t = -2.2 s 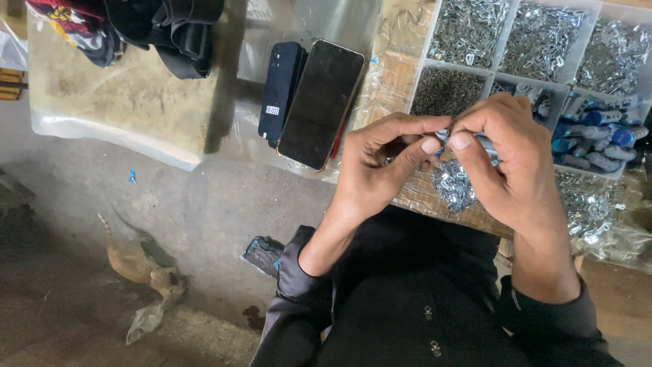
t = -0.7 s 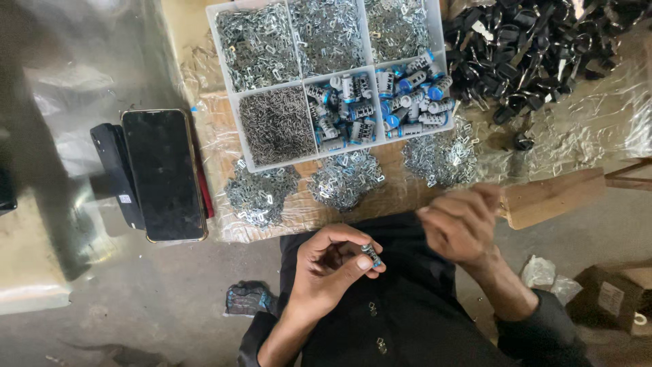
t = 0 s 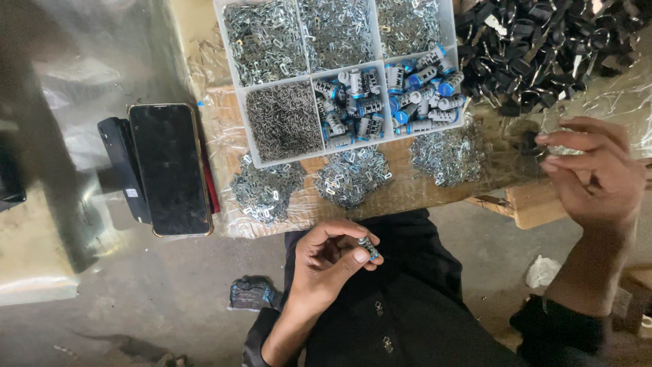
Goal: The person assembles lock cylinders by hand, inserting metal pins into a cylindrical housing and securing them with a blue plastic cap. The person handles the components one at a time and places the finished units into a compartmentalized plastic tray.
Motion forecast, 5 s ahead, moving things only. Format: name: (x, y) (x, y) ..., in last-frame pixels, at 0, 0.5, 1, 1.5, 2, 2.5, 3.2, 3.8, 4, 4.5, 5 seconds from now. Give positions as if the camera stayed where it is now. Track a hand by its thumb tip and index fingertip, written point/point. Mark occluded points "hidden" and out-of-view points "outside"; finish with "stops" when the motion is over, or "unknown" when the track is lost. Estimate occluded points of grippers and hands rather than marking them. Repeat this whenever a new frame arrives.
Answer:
grey lock cylinder with blue cap: (369, 248) (367, 247) (391, 250) (388, 248) (386, 240) (392, 238) (389, 248) (393, 241) (402, 249) (385, 242) (386, 246)
left hand: (364, 253)/(362, 233) (362, 252)/(359, 233) (385, 256)/(384, 233) (380, 254)/(383, 230) (386, 247)/(383, 229) (393, 250)/(391, 228) (386, 252)/(387, 233) (393, 246)/(391, 231) (401, 259)/(403, 243) (386, 251)/(388, 232) (384, 250)/(385, 234)
right hand: (543, 153)/(553, 162) (538, 150)/(552, 149) (404, 254)/(416, 250) (396, 247)/(402, 240) (390, 248)/(412, 255) (393, 252)/(415, 256) (408, 217)/(411, 210) (402, 239)/(405, 237) (409, 257)/(418, 248) (411, 215)/(422, 180) (395, 242)/(393, 239)

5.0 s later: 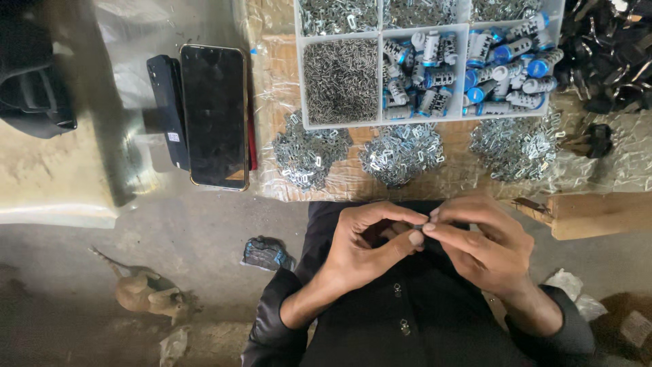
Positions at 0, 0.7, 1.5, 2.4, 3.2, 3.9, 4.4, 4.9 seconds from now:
grey lock cylinder with blue cap: (421, 233) (409, 228) (405, 225) (377, 225) (338, 236) (347, 230) (367, 238) (373, 233)
left hand: (418, 238)/(422, 221) (407, 235)/(408, 219) (400, 233)/(405, 213) (377, 233)/(378, 212) (337, 236)/(336, 222) (341, 230)/(344, 212) (362, 239)/(363, 223) (373, 242)/(360, 224)
right hand: (431, 231)/(431, 228) (428, 211)/(442, 187) (409, 229)/(432, 235) (413, 204)/(415, 209) (357, 227)/(356, 198) (351, 227)/(353, 225) (402, 268)/(395, 254) (487, 358)/(481, 343)

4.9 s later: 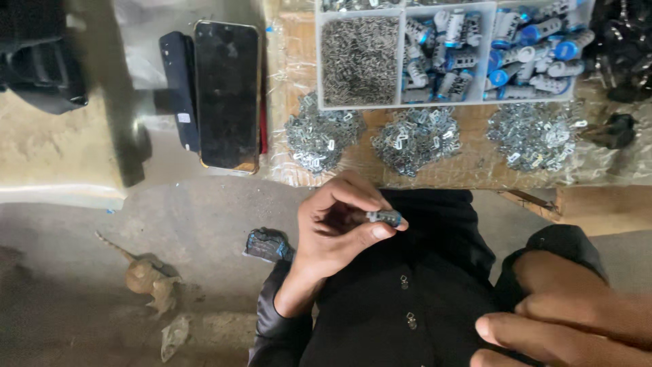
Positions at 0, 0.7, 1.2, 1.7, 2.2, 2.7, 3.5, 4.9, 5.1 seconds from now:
grey lock cylinder with blue cap: (385, 217) (363, 217) (424, 238) (419, 223) hidden hidden hidden hidden hidden
grey lock cylinder with blue cap: hidden hidden hidden hidden hidden hidden (303, 83) (370, 90) (374, 88)
black-headed key: (616, 131) (635, 149) (557, 180) (447, 225) hidden hidden hidden hidden hidden
left hand: (384, 227)/(372, 209) (374, 223)/(366, 205) (433, 251)/(417, 229) (423, 235)/(410, 211) (414, 205)/(403, 192) (486, 97)/(506, 67) (303, 85)/(292, 75) (359, 95)/(367, 64) (364, 94)/(369, 68)
right hand: (498, 346)/(492, 332) (614, 153)/(634, 146) (432, 241)/(417, 208) (462, 260)/(439, 227) outside outside (369, 68)/(391, 46) (376, 81)/(394, 81) (379, 89)/(397, 86)

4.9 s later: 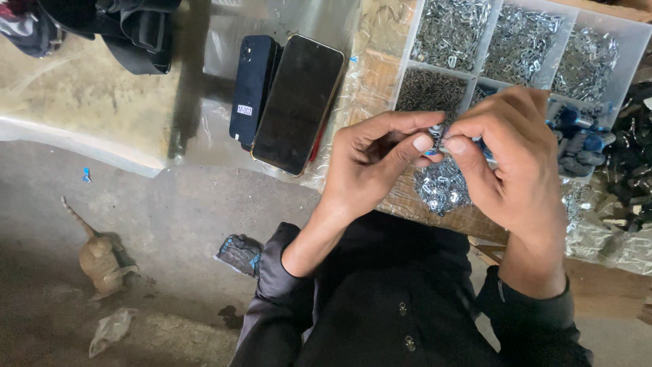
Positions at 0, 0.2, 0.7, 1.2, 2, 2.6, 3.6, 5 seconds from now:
grey lock cylinder with blue cap: (434, 140) (436, 139) (429, 133) (398, 117) (427, 139) (427, 141) (424, 147) (423, 136)
left hand: (424, 141)/(436, 118) (428, 141)/(436, 122) (423, 139)/(425, 121) (392, 120)/(391, 100) (418, 141)/(422, 120) (419, 149)/(422, 130) (416, 151)/(421, 133) (413, 140)/(417, 122)
right hand: (443, 134)/(456, 138) (442, 141)/(457, 143) (432, 139)/(447, 140) (437, 104)/(451, 117) (434, 135)/(445, 138) (430, 140)/(442, 143) (431, 144)/(448, 151) (430, 131)/(443, 133)

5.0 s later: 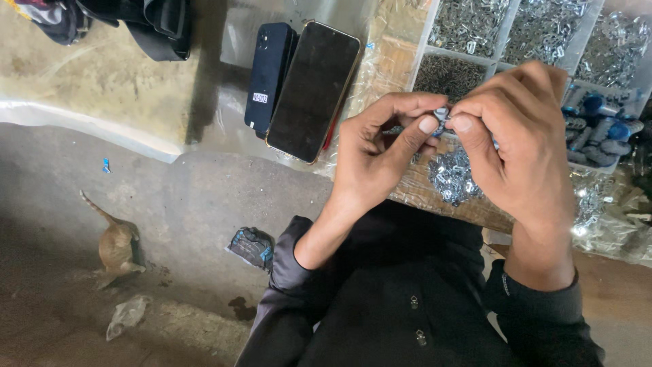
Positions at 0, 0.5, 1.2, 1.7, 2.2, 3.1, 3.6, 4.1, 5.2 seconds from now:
grey lock cylinder with blue cap: (440, 121) (442, 123) (442, 126) (447, 124) (453, 108) (430, 97) (432, 102) (429, 104) (444, 119)
left hand: (430, 125)/(435, 106) (433, 128)/(438, 107) (434, 129)/(439, 110) (439, 130)/(444, 113) (440, 111)/(445, 94) (417, 101)/(422, 79) (424, 105)/(424, 85) (421, 109)/(420, 90) (438, 122)/(441, 103)
right hand: (448, 115)/(461, 118) (454, 111)/(461, 120) (451, 115)/(465, 123) (449, 132)/(468, 125) (503, 118)/(519, 106) (453, 114)/(476, 98) (460, 96)/(478, 95) (447, 101)/(465, 98) (445, 118)/(469, 114)

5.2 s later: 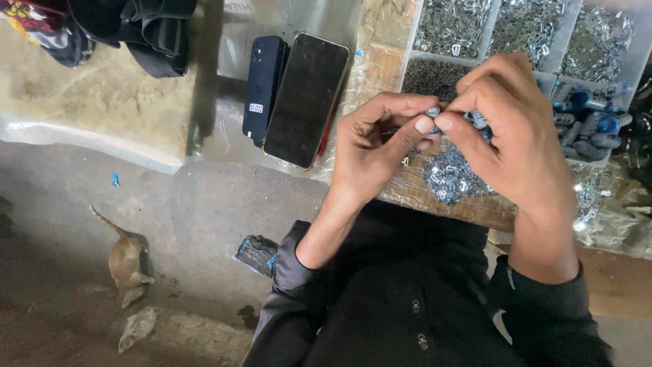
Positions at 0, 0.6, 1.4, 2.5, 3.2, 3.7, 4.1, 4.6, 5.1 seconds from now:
grey lock cylinder with blue cap: (433, 119) (389, 143) (447, 251) (472, 292) (464, 263) (468, 258) (467, 266) (461, 253) (464, 255)
left hand: (427, 123)/(430, 105) (374, 139)/(380, 122) (441, 244)/(446, 234) (462, 289)/(470, 279) (460, 262)/(465, 249) (465, 262)/(471, 248) (464, 267)/(469, 258) (458, 255)/(464, 241) (461, 256)/(467, 245)
right hand: (434, 119)/(457, 114) outside (475, 251)/(502, 225) (470, 297)/(491, 291) (490, 243)/(496, 238) (479, 248)/(489, 249) (496, 249)/(521, 226) (491, 243)/(501, 244) (478, 253)/(505, 269)

